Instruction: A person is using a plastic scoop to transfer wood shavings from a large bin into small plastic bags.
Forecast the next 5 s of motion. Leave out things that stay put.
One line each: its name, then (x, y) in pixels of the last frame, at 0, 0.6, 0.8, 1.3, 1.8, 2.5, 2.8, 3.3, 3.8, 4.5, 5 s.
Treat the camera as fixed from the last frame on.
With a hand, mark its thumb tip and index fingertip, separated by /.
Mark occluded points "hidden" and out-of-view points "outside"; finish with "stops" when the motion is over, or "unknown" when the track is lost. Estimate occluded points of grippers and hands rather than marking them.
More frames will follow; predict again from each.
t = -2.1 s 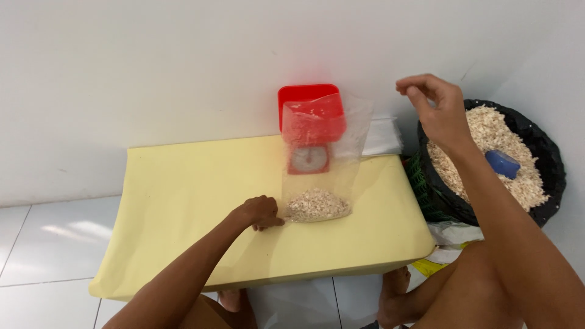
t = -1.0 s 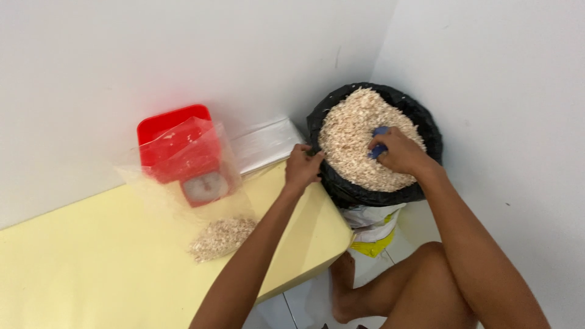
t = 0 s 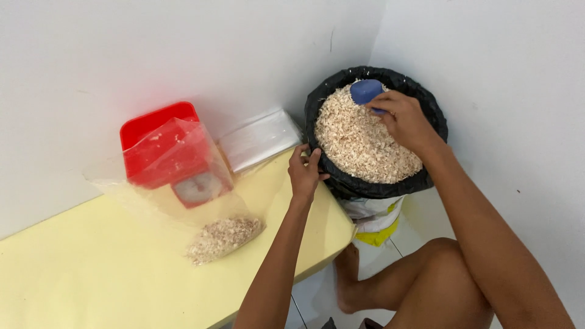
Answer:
blue plastic scoop: (370, 94) (371, 130) (382, 120) (349, 133) (405, 91) (409, 88) (391, 103) (399, 111) (415, 106) (403, 112) (411, 107)
right hand: (383, 115)/(368, 106) (383, 121)/(378, 117) (394, 110)/(389, 108) (355, 126)/(350, 123) (413, 91)/(411, 90) (422, 90)/(415, 88) (397, 107)/(393, 104) (411, 103)/(405, 105) (439, 99)/(432, 100) (412, 105)/(406, 107) (439, 101)/(430, 101)

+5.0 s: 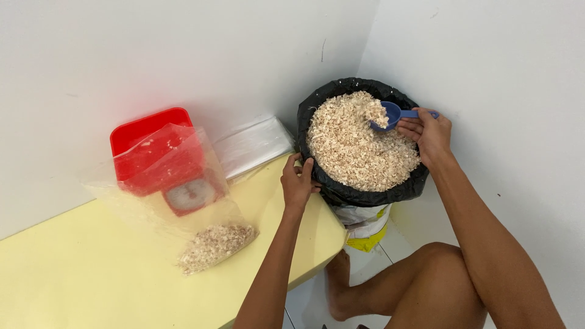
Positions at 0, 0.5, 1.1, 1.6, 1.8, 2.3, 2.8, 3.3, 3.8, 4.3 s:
blue plastic scoop: (397, 115) (399, 118) (401, 102) (262, 66) (188, 85) (173, 134) (164, 159) (128, 189) (157, 107) (365, 110)
clear plastic bag with wood shavings: (183, 196) (183, 196) (183, 196) (163, 223) (163, 222) (175, 223) (174, 222) (177, 220) (171, 221) (185, 194)
left hand: (308, 160)/(302, 155) (309, 159)/(304, 159) (203, 174)/(200, 156) (116, 215)/(115, 202) (114, 228)/(116, 230) (118, 236)/(131, 231) (109, 240)/(121, 238) (108, 241)/(121, 238) (105, 238)/(111, 233) (219, 220)/(225, 201)
right hand: (423, 109)/(415, 110) (427, 111)/(419, 113) (432, 100)/(424, 99) (299, 49)/(286, 51) (215, 54)/(205, 57) (181, 88)/(177, 101) (160, 119)/(161, 131) (124, 169)/(132, 178) (188, 84)/(170, 75) (386, 100)/(381, 98)

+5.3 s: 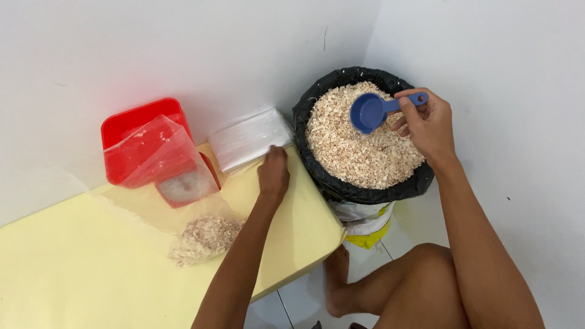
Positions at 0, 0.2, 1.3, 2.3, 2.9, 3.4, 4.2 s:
blue plastic scoop: (381, 109) (378, 112) (367, 108) (403, 117) (401, 115) (394, 99) (198, 74)
clear plastic bag with wood shavings: (172, 190) (172, 190) (172, 190) (172, 190) (172, 190) (172, 190) (174, 218)
left hand: (279, 163)/(282, 155) (276, 133)/(278, 133) (299, 144)/(294, 133) (300, 144)/(296, 134) (303, 144)/(298, 133) (300, 145)/(298, 137) (106, 234)/(112, 223)
right hand: (404, 99)/(397, 97) (402, 101)/(394, 97) (381, 106)/(375, 101) (424, 112)/(415, 110) (432, 109)/(422, 108) (428, 97)/(419, 94) (231, 50)/(221, 50)

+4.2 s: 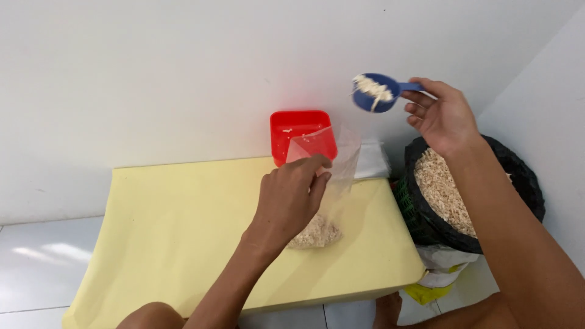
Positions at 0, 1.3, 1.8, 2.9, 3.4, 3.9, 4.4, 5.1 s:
blue plastic scoop: (386, 90) (335, 144) (339, 148) (330, 141) (389, 97) (502, 165) (505, 167) (505, 179)
clear plastic bag with wood shavings: (324, 189) (327, 188) (321, 186) (314, 176) stops
left hand: (322, 175)/(324, 170) (322, 178)/(325, 175) (317, 174)/(320, 174) (312, 171)/(318, 164) (308, 167)/(304, 143) (396, 230)/(401, 212) (422, 196)/(398, 188) (425, 204)/(408, 196)
right hand: (426, 81)/(413, 79) (342, 133)/(340, 144) (350, 134)/(339, 140) (340, 131)/(333, 136) (426, 91)/(417, 75) (532, 154)/(520, 156) (527, 160)/(515, 159) (517, 170)/(507, 177)

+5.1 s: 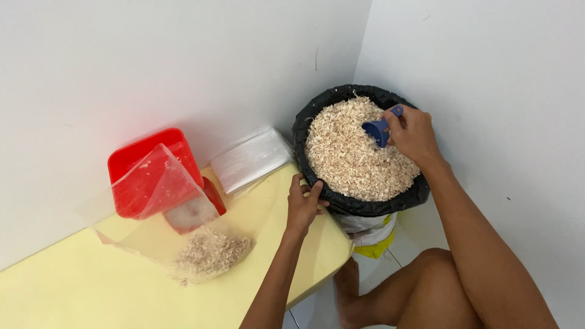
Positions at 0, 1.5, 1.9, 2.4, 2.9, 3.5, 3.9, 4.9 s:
blue plastic scoop: (382, 127) (381, 126) (382, 121) (389, 116) (369, 106) (208, 97) (150, 137) (117, 205)
left hand: (319, 183)/(307, 176) (318, 183)/(306, 177) (318, 183)/(307, 176) (319, 185)/(307, 179) (266, 249)/(267, 231) (62, 249)/(62, 223) (84, 254)/(96, 222) (70, 249)/(77, 237)
right hand: (388, 114)/(383, 124) (407, 112)/(399, 116) (413, 107)/(404, 110) (417, 105)/(410, 107) (402, 97)/(395, 99) (237, 72)/(229, 75) (162, 96)/(163, 105) (109, 185)/(109, 190)

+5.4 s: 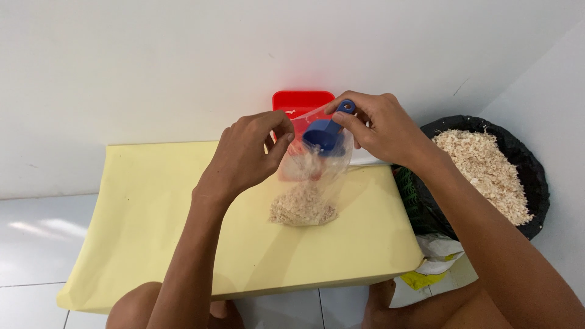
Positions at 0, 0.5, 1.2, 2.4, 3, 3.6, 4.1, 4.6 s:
blue plastic scoop: (329, 131) (342, 121) (445, 81) (507, 168) (495, 175) (492, 179) (492, 176) (486, 174)
left hand: (283, 140)/(287, 140) (289, 140)/(297, 137) (289, 141)/(292, 128) (417, 189)/(403, 183) stops
right hand: (340, 113)/(326, 113) (365, 118)/(350, 115) (493, 72)/(480, 67) (524, 163)/(513, 166) (509, 169)/(502, 174) (521, 177)/(506, 176) (514, 170)/(502, 173) (520, 173)/(506, 175)

